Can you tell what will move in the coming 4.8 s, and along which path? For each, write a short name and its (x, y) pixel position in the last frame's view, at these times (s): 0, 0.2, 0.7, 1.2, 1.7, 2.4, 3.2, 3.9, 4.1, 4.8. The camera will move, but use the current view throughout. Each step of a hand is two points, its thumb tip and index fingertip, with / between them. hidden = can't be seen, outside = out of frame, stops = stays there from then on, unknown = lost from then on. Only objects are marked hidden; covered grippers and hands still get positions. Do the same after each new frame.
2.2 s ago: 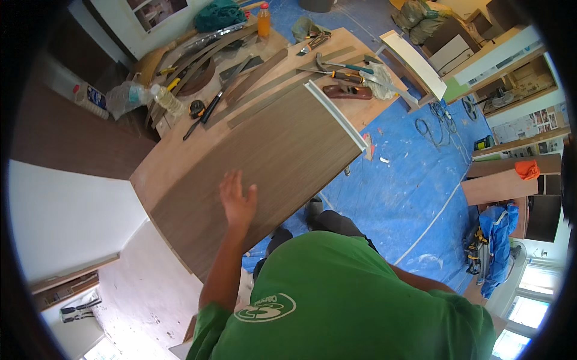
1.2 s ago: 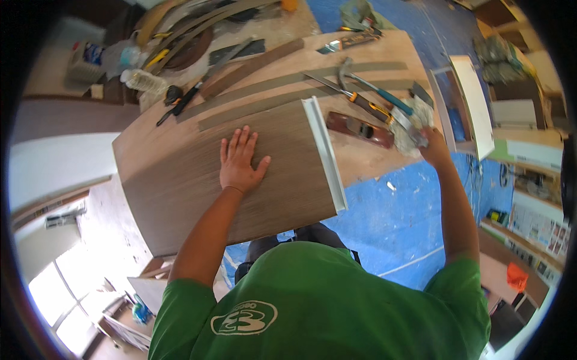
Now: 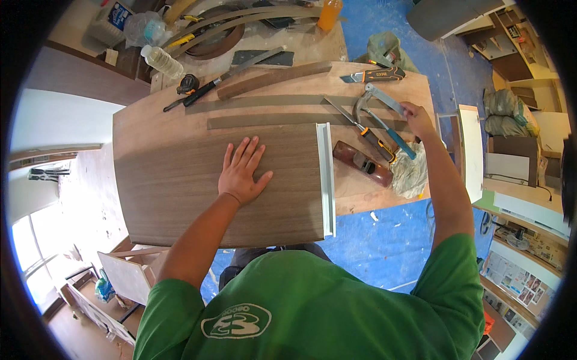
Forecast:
steel ruler: (397, 106) (395, 106) (401, 119) stops
claw hammer with teal handle: (385, 127) (385, 127) (376, 117) (418, 189) (313, 314) (294, 310) (296, 315) (291, 319) stops
right hand: (404, 111)/(400, 103) (403, 107)/(400, 101) (391, 131)/(394, 125) (409, 183)/(409, 189) (304, 327)/(308, 328) (287, 306)/(289, 308) (288, 311)/(288, 314) (284, 313)/(284, 315) (280, 315)/(281, 316) (277, 322)/(277, 322)

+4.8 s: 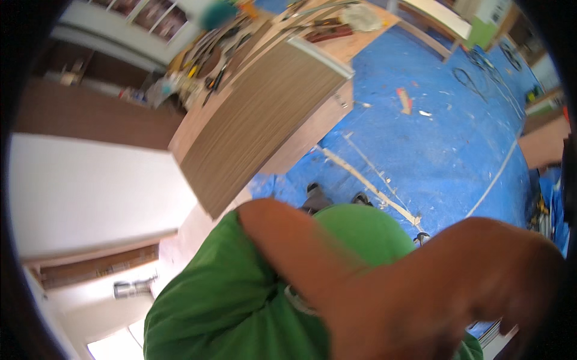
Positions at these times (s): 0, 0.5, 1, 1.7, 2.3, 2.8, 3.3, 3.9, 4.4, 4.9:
claw hammer with teal handle: (421, 241) hidden hidden (424, 235) (414, 241) (402, 242) (348, 228) (353, 117) (350, 115) (342, 128)
left hand: outside/(479, 351) outside/(413, 351) (401, 309)/(402, 293) (261, 290)/(292, 276) (276, 220)/(275, 211) (243, 164)/(242, 148) (263, 129)/(262, 110) stops
right hand: (413, 257)/(414, 260) (414, 248)/(416, 250) (408, 251)/(411, 251) (416, 237)/(418, 240) (406, 245)/(409, 246) (396, 240)/(397, 245) (351, 220)/(347, 221) (356, 107)/(350, 109) (352, 106)/(348, 109) (347, 117)/(341, 120)

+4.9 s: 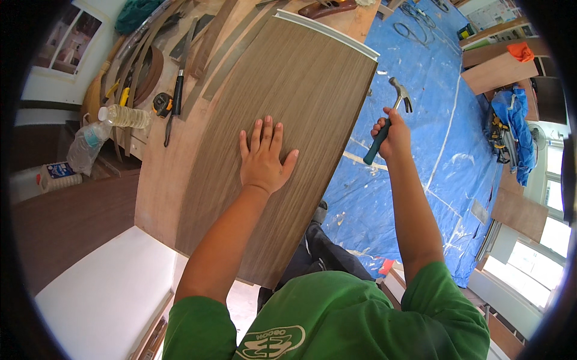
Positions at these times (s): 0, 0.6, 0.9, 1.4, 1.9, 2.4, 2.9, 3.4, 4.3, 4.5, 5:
claw hammer with teal handle: (389, 121) (377, 135) (370, 140) (360, 162) (364, 179) (357, 200) (349, 218) (339, 277) (281, 305) stops
right hand: (393, 108)/(383, 111) (382, 120)/(374, 122) (378, 124)/(370, 128) (365, 146)/(358, 151) (371, 161)/(359, 164) (363, 171)/(354, 180) (354, 188)/(344, 198) (351, 253)/(341, 256) (294, 284)/(286, 294) stops

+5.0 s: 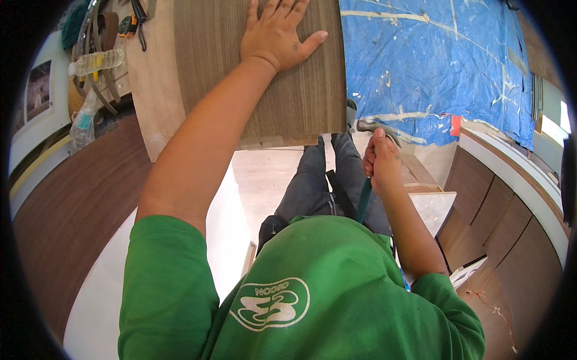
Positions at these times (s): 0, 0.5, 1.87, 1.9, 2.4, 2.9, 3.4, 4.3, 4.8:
claw hammer with teal handle: (372, 167) (366, 166) (370, 151) (371, 151) (369, 134) (368, 165) (367, 164) (367, 160) (377, 105)
right hand: (378, 129)/(370, 148) (369, 125)/(359, 148) (365, 107)/(362, 131) (365, 106)/(363, 130) (366, 88)/(364, 114) (366, 127)/(361, 150) (366, 127)/(361, 151) (368, 123)/(362, 146) (383, 65)/(370, 83)

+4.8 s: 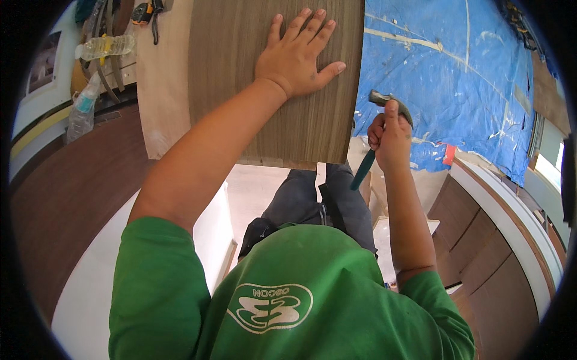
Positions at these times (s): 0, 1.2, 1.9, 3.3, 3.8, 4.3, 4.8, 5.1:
claw hammer with teal handle: (379, 139) (375, 120) (379, 89) (389, 82) (383, 75) (386, 66) (387, 51) (387, 36)
left hand: (340, 64)/(332, 20) outside outside outside outside outside outside outside
right hand: (393, 102)/(376, 116) (378, 91)/(380, 120) (384, 57)/(381, 87) (405, 53)/(373, 56) (393, 40)/(368, 54) (387, 33)/(376, 57) (386, 16)/(380, 43) (382, 0)/(378, 23)

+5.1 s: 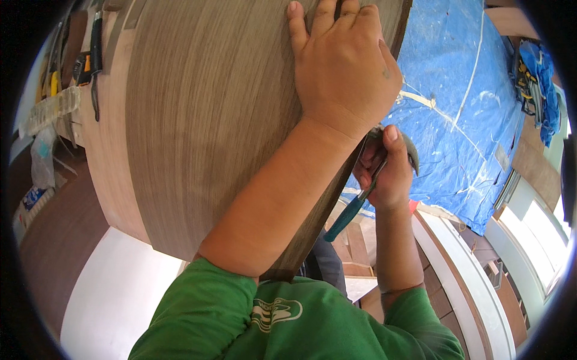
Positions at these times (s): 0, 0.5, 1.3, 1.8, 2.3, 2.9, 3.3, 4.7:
claw hammer with teal handle: (371, 186) (376, 179) (377, 178) (342, 245) (347, 228) (347, 193) (357, 187) (353, 205)
left hand: (378, 36)/(369, 6) (376, 41)/(369, 8) (379, 41)/(370, 8) (370, 33)/(362, 6) (365, 31)/(356, 3) (375, 30)/(359, 3) (374, 34)/(361, 7) (388, 35)/(369, 7)
right hand: (392, 126)/(370, 156) (399, 117)/(376, 150) (400, 115)/(379, 146) (341, 202)/(332, 228) (349, 222)/(324, 221) (329, 168)/(324, 191) (341, 159)/(337, 184) (368, 155)/(350, 177)

